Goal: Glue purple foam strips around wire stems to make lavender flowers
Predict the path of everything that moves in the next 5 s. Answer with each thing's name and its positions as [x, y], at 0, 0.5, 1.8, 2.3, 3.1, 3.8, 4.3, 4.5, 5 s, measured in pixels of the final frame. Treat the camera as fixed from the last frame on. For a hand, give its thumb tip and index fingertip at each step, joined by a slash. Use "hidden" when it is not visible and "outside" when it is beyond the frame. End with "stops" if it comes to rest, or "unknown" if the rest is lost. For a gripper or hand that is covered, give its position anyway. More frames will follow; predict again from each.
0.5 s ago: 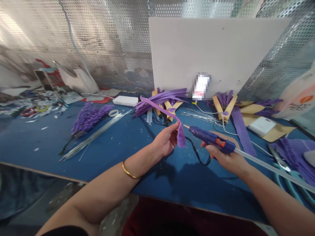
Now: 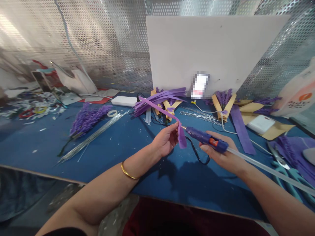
left hand: [179, 123]/[179, 126] [178, 123]/[179, 126] [178, 123]/[179, 125] [177, 122]/[178, 125] [176, 121]/[177, 123] [174, 119]/[175, 122] [171, 118]/[173, 120] stops
right hand: [199, 147]/[202, 147] [199, 146]/[205, 148] [199, 147]/[208, 150] stops

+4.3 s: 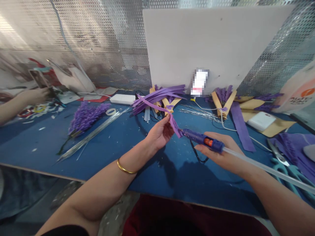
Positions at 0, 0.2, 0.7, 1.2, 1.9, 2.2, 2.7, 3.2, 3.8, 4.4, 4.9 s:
purple foam strip: [159, 108] [160, 108] [160, 108] [162, 110] [163, 109] [164, 112] [170, 118] [160, 123] [160, 130] [157, 133] [159, 136]
blue hot glue gun: [203, 140] [203, 140] [202, 140] [218, 144] [203, 132] [209, 128] stops
left hand: [170, 116]/[171, 118] [169, 115]/[170, 117] [168, 115]/[170, 117] [172, 118]/[174, 119] [174, 116]/[173, 118] [178, 119]/[174, 119] [187, 127]/[184, 129] [193, 135]/[195, 129] [193, 134]/[194, 135] [192, 133]/[193, 135] [194, 137]/[194, 137]
right hand: [196, 147]/[205, 149] [196, 147]/[205, 149] [195, 148]/[207, 150] [204, 156]/[210, 143] [208, 137]/[207, 131] [209, 127]/[206, 120] [203, 131]/[204, 133] [203, 137]/[203, 137] [204, 132]/[205, 133] [202, 135]/[201, 136] [200, 138]/[198, 139]

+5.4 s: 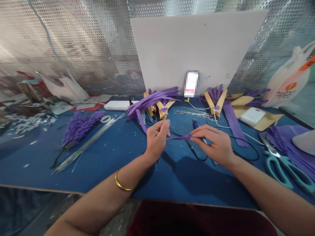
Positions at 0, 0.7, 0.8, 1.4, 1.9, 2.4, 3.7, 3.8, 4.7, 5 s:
purple foam strip: [147, 134] [153, 142] [154, 139] [154, 135] [160, 132] [174, 119] [148, 144] [148, 144] [154, 144] [165, 138]
left hand: [170, 121]/[171, 136] [188, 138]/[187, 140] [189, 139]/[187, 138] [186, 136]/[186, 139] [183, 132]/[183, 135] [166, 120]/[161, 128] [188, 137]/[187, 141] [188, 138]/[187, 141] [184, 133]/[181, 139] [183, 133]/[180, 138]
right hand: [193, 139]/[192, 140] [193, 140]/[192, 141] [195, 138]/[193, 139] [201, 131]/[200, 133] [208, 123]/[206, 126] [227, 107]/[226, 109] [192, 138]/[191, 139] [192, 138]/[190, 139] [204, 123]/[204, 126] [210, 117]/[210, 120]

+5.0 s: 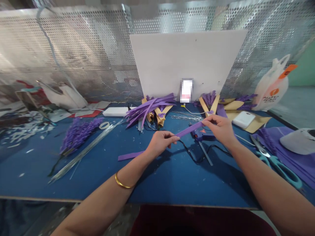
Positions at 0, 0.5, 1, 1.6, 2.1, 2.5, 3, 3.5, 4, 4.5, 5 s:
purple foam strip: [162, 142] [176, 137] [172, 112] [156, 131] [152, 126] [152, 125] [149, 136] [143, 136] stops
blue hot glue gun: [197, 135] [197, 135] [197, 135] [197, 135] [197, 135] [196, 134] [205, 126] [194, 148] [190, 150] [190, 147] [190, 147]
left hand: [179, 136]/[177, 142] [178, 138]/[176, 143] [137, 114]/[137, 114] [186, 137]/[188, 144] [175, 132]/[175, 134] [178, 134]/[176, 134] [172, 134]/[170, 133] [165, 130]/[163, 129] [166, 130]/[164, 131] stops
right hand: [204, 121]/[204, 123] [212, 116]/[212, 117] [212, 115]/[212, 117] [191, 134]/[187, 134] [194, 141]/[190, 142] [209, 137]/[202, 134] [199, 133]/[197, 130] [188, 151]/[190, 145] [187, 152]/[188, 148] [188, 151]/[189, 147] [189, 148]/[192, 148]

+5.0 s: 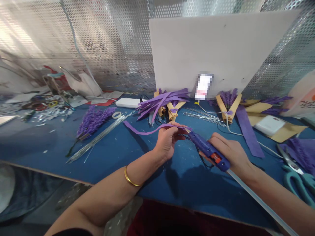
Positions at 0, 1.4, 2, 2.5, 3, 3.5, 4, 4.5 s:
purple foam strip: [157, 129] [157, 129] [156, 129] [156, 129] [157, 133] [164, 137] [168, 138] [165, 144]
blue hot glue gun: [208, 150] [209, 148] [209, 146] [209, 144] [207, 133] [210, 135] stops
left hand: [181, 131]/[181, 128] [179, 130]/[179, 127] [179, 128]/[179, 126] [179, 129]/[178, 127] [183, 132]/[181, 128] [190, 139]/[189, 133] [208, 154]/[204, 156] [202, 143]/[207, 141]
right hand: [206, 151]/[209, 151] [207, 150]/[212, 152] [210, 149]/[213, 151] [210, 147]/[212, 147] [215, 137]/[213, 133] [201, 144]/[205, 138] [211, 137]/[211, 139] [210, 142]/[212, 140]

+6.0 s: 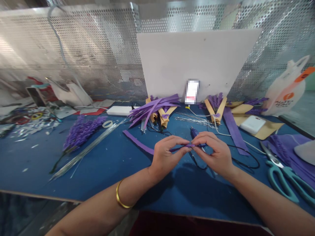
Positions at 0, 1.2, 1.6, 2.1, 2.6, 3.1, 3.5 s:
left hand: [190, 148]/[190, 145] [192, 152]/[191, 152] [185, 138]/[190, 147] [187, 143]/[185, 149] [189, 144]/[187, 151] stops
right hand: [194, 147]/[194, 147] [192, 151]/[190, 152] [195, 146]/[191, 147] [192, 141]/[191, 149] [189, 146]/[191, 151] [193, 141]/[195, 147] [202, 130]/[196, 140]

